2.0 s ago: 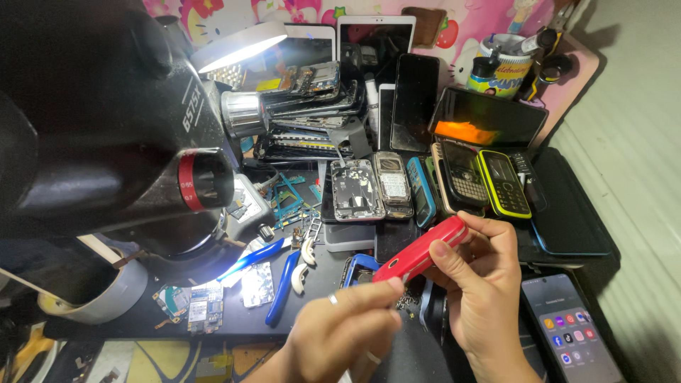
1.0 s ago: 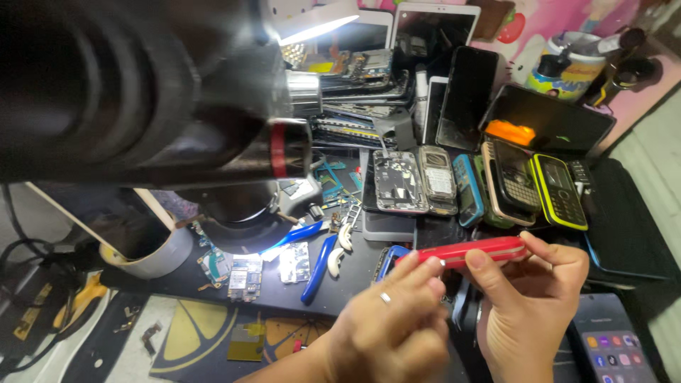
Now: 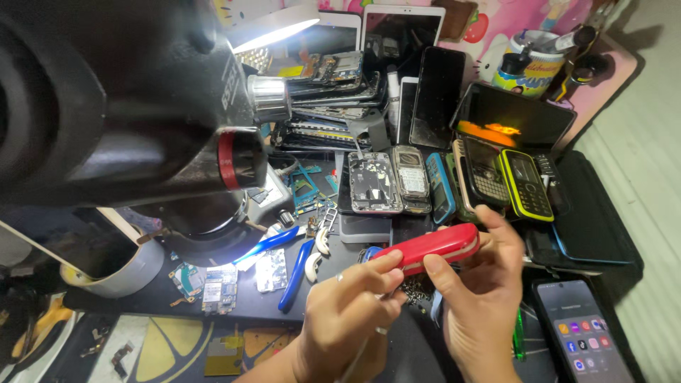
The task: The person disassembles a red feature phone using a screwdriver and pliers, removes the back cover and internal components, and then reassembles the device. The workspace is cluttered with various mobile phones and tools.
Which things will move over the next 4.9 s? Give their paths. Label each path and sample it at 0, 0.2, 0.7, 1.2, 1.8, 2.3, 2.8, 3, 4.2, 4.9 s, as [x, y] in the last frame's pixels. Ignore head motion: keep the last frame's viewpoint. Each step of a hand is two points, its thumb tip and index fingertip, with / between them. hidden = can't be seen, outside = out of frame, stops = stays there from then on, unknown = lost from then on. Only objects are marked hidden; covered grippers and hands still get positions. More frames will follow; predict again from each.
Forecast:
red phone back cover: [428, 247] [436, 244] [463, 249] [452, 266] [459, 253] [451, 254] [422, 266] [420, 268] [434, 249] [420, 214]
red and beige feature phone body: [442, 259] [443, 251] [471, 259] [455, 285] [467, 272] [456, 271] [432, 277] [428, 280] [446, 272] [444, 247]
metal tweezers: [359, 354] [370, 371] [359, 357] [350, 345] hidden hidden hidden hidden hidden [336, 331]
left hand: [394, 295]/[383, 305] [404, 303]/[393, 312] [415, 309]/[393, 323] [398, 286]/[383, 296] [414, 307]/[391, 317] [376, 346]/[393, 323] [414, 337]/[404, 314] [412, 333]/[403, 314] [387, 315]/[389, 301] [365, 280]/[360, 286]
right hand: [427, 261]/[474, 214] [426, 264]/[459, 214] [446, 260]/[501, 219] [418, 281]/[497, 241] [428, 271]/[498, 219] [427, 266]/[487, 222] [405, 279]/[449, 243] [406, 282]/[444, 244] [461, 267]/[478, 207] [441, 273]/[436, 213]

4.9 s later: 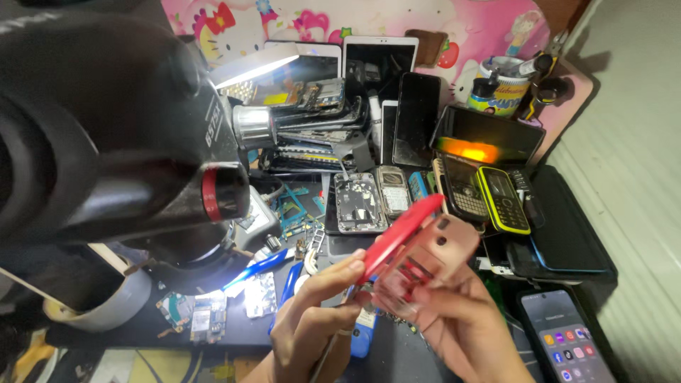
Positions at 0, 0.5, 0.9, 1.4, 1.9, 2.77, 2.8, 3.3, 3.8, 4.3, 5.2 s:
red phone back cover: [399, 236] [364, 220] [403, 251] [393, 268] [360, 291] [303, 288] [303, 289] [288, 309] [295, 285] [300, 276] [298, 266]
red and beige feature phone body: [426, 266] [465, 269] [457, 268] [444, 276] [449, 278] [394, 314] [393, 314] [408, 303] [413, 299] [399, 295] [399, 303]
metal tweezers: [323, 356] [283, 322] [278, 350] [367, 372] [310, 359] [324, 375] [328, 376] [327, 369] [326, 363] [334, 350] [339, 347]
left hand: [350, 303]/[345, 310] [345, 273]/[330, 271] [353, 298]/[344, 290] [377, 331]/[373, 320] [329, 336]/[337, 318] [295, 343]/[289, 340] [299, 346]/[293, 342] [272, 378]/[265, 362] [292, 358]/[292, 349] [289, 346]/[293, 335] [316, 338]/[301, 318]
right hand: [424, 292]/[417, 233] [459, 258]/[437, 238] [448, 253]/[433, 230] [432, 264]/[411, 250] [454, 249]/[412, 259] [390, 285]/[364, 301] [389, 284]/[363, 301] [409, 269]/[378, 284] [430, 257]/[381, 272] [424, 255]/[370, 260] [422, 255]/[365, 274]

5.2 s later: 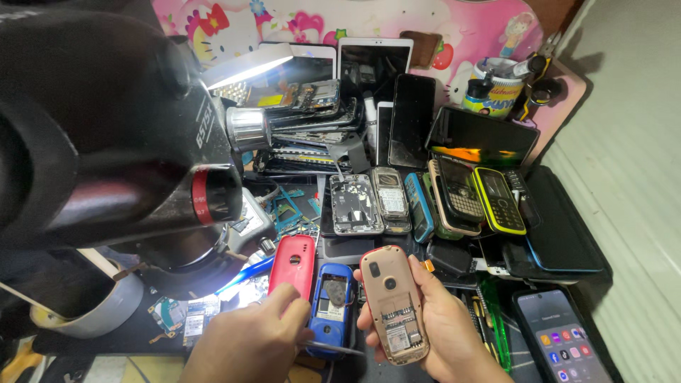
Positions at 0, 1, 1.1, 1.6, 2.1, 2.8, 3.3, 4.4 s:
red phone back cover: [293, 267] [286, 253] stops
red and beige feature phone body: [394, 304] [431, 279] [438, 275] [486, 258] [468, 265] [436, 277] [400, 303] [395, 295]
metal tweezers: [332, 348] outside [350, 317] [324, 257] [327, 254] [328, 276] stops
precision screwdriver: outside outside outside outside outside outside [357, 269] [346, 282]
left hand: [310, 340]/[295, 320] outside [300, 368]/[314, 331] [327, 303]/[329, 292] [346, 300]/[342, 290] outside [329, 295]/[342, 269] [327, 310]/[339, 291]
right hand: [417, 257]/[360, 276] [426, 259]/[414, 245] [435, 254]/[421, 242] [511, 229]/[477, 234] [488, 234]/[460, 233] [434, 257]/[427, 243] [392, 279]/[379, 249] [387, 282]/[380, 246]

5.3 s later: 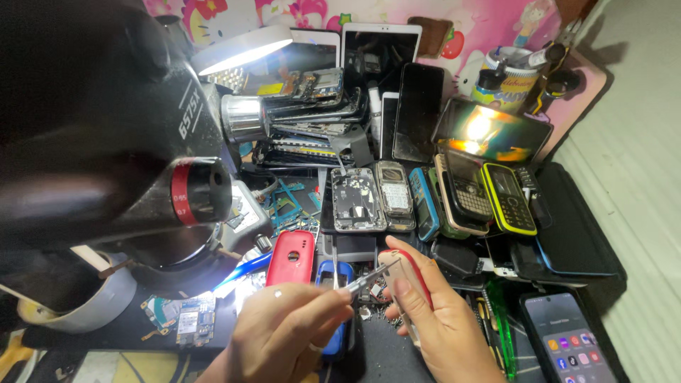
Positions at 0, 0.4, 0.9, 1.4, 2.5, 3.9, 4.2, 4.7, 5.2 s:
left hand: [342, 312]/[344, 288] [338, 301]/[341, 283] [337, 299]/[335, 279] [340, 298]/[338, 281] [332, 292]/[329, 282] [340, 327]/[344, 311] [343, 329]/[347, 313] [338, 313]/[335, 301] [341, 315]/[336, 304]

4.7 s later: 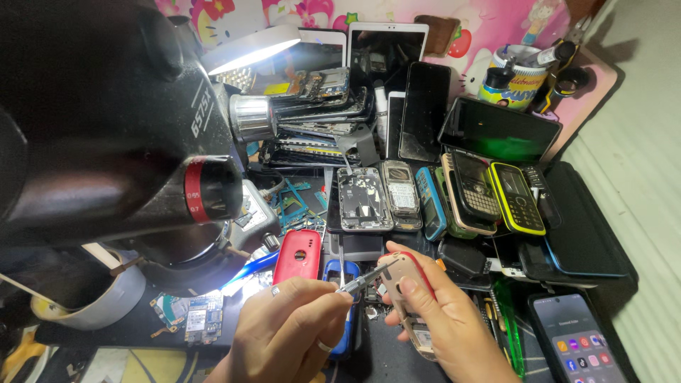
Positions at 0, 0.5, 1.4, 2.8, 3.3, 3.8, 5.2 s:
red and beige feature phone body: [410, 299] [407, 299] [412, 294] [423, 283] [435, 291] [431, 296] [427, 294]
precision screwdriver: [356, 283] [358, 285] [357, 284] [362, 302] [361, 281] [359, 280] [365, 279]
left hand: [343, 309]/[340, 298] [346, 312]/[341, 301] [343, 306]/[339, 296] [347, 324]/[353, 304] [345, 313]/[346, 298] [353, 315]/[348, 304] [350, 330]/[359, 316]
right hand: [405, 277]/[391, 246] [405, 282]/[388, 249] [406, 278]/[392, 245] [411, 298]/[402, 262] [425, 277]/[411, 258] [424, 274]/[404, 262] [414, 276]/[402, 270]

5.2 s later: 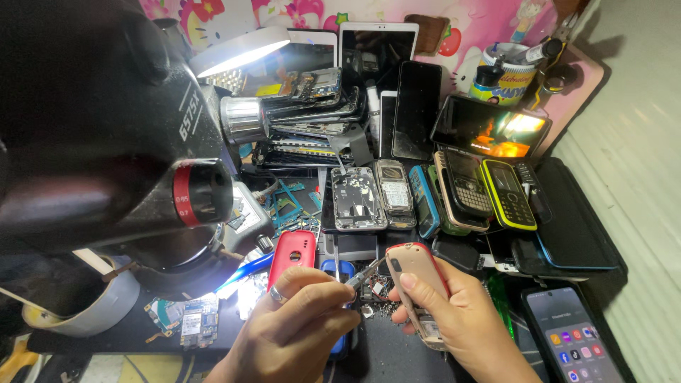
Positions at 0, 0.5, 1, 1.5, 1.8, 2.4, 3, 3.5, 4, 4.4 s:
red and beige feature phone body: [419, 293] [419, 290] [422, 291] [419, 287] [420, 285] [420, 284] [422, 284] [435, 280] [422, 283] [435, 282]
left hand: [342, 331]/[350, 317] [340, 312]/[337, 302] [343, 313]/[343, 305] [339, 298]/[332, 281] [343, 296]/[341, 282] [340, 290]/[334, 276] [335, 292]/[331, 282] [331, 288]/[327, 280] [343, 300]/[342, 294] [337, 303]/[334, 295]
right hand: [406, 275]/[394, 269] [407, 276]/[396, 265] [406, 277]/[398, 262] [405, 278]/[399, 262] [409, 279]/[399, 257] [407, 278]/[398, 258] [410, 276]/[402, 258] [423, 268]/[412, 252] [413, 272]/[401, 252] [426, 260]/[413, 249]

